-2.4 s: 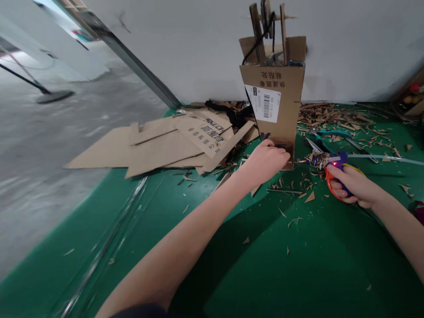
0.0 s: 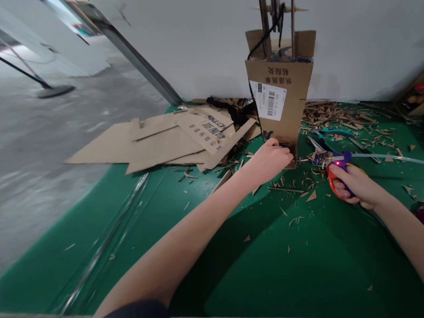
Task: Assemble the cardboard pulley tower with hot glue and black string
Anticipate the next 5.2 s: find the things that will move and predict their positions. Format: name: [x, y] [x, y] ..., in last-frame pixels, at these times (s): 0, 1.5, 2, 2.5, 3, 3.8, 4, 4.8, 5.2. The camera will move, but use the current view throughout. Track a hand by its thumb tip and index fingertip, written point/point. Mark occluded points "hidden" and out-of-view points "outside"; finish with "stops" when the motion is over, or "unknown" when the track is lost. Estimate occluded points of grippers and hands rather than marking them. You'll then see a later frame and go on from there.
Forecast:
blue hot glue gun: [337, 161] [337, 161] [338, 161] [338, 161] [338, 161] [337, 161] [337, 161] [338, 161] [352, 166]
left hand: [282, 158]/[283, 166] [285, 159]/[284, 164] [288, 160]/[285, 164] [289, 160]/[286, 164] [284, 160]/[285, 165] [285, 160]/[285, 165] [289, 160]/[286, 163] stops
right hand: [326, 165]/[339, 183] [327, 166]/[339, 183] [327, 166]/[339, 183] [328, 164]/[339, 180] [327, 165]/[339, 181] [327, 165]/[339, 180] [327, 165]/[339, 181] [328, 165]/[340, 181] [335, 174]/[341, 176]

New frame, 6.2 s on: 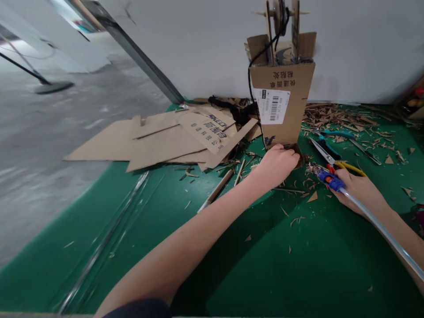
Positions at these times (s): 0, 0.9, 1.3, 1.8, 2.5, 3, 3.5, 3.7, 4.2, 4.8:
blue hot glue gun: [331, 181] [328, 181] [328, 182] [327, 182] [329, 181] [341, 173] [340, 160] stops
right hand: [331, 184]/[336, 179] [333, 184]/[336, 180] [333, 184]/[334, 179] [331, 185]/[334, 181] [333, 184]/[336, 182] [331, 176]/[335, 175] [329, 166]/[336, 178] [327, 166]/[333, 178] unknown

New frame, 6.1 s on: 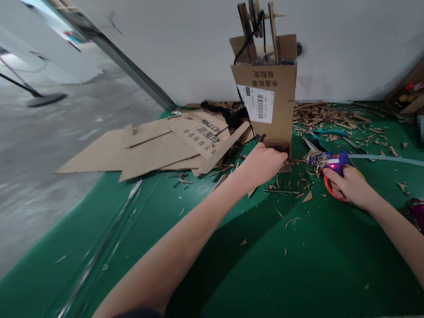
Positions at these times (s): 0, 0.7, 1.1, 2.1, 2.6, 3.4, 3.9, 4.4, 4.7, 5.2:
blue hot glue gun: [335, 163] [335, 163] [338, 165] [338, 154] [356, 146] [343, 138] [362, 140] stops
black string: [235, 63] [235, 63] [235, 63] [238, 88] [239, 85] [239, 85] [226, 88] [251, 25] [305, 106] [303, 79]
left hand: [279, 162]/[277, 166] [279, 162]/[277, 168] [281, 162]/[279, 165] [246, 116]/[250, 117] unknown
right hand: [323, 169]/[336, 188] [323, 170]/[333, 185] [324, 170]/[336, 189] [344, 162]/[344, 144] [358, 154]/[367, 137] [349, 144]/[348, 132] [327, 159]/[319, 141] [311, 133]/[280, 133] [329, 54]/[294, 91] [303, 65]/[292, 68]

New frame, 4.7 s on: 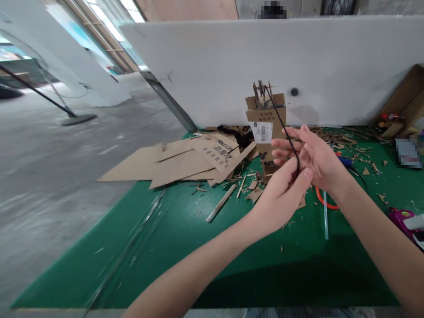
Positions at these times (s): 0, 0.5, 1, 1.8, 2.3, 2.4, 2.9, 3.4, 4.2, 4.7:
black string: [290, 140] [290, 124] [279, 110] [269, 127] [274, 127] [273, 129] [266, 137] [270, 135] [274, 138] [279, 136]
left hand: [313, 169]/[309, 182] [247, 116]/[247, 98] [250, 67]/[263, 69] [264, 71]/[264, 78] [261, 84]/[262, 82] [260, 84]/[262, 82] [261, 84]/[266, 83] [265, 73]/[266, 83] [243, 106]/[236, 88] [248, 131]/[257, 134]
right hand: [295, 122]/[284, 132] [286, 124]/[282, 122] [284, 132]/[274, 127] [273, 164]/[263, 161] [280, 167]/[275, 167] [278, 170]/[272, 170] [269, 185]/[253, 176] [279, 184]/[269, 174] [293, 189]/[282, 168] [301, 186]/[290, 169]

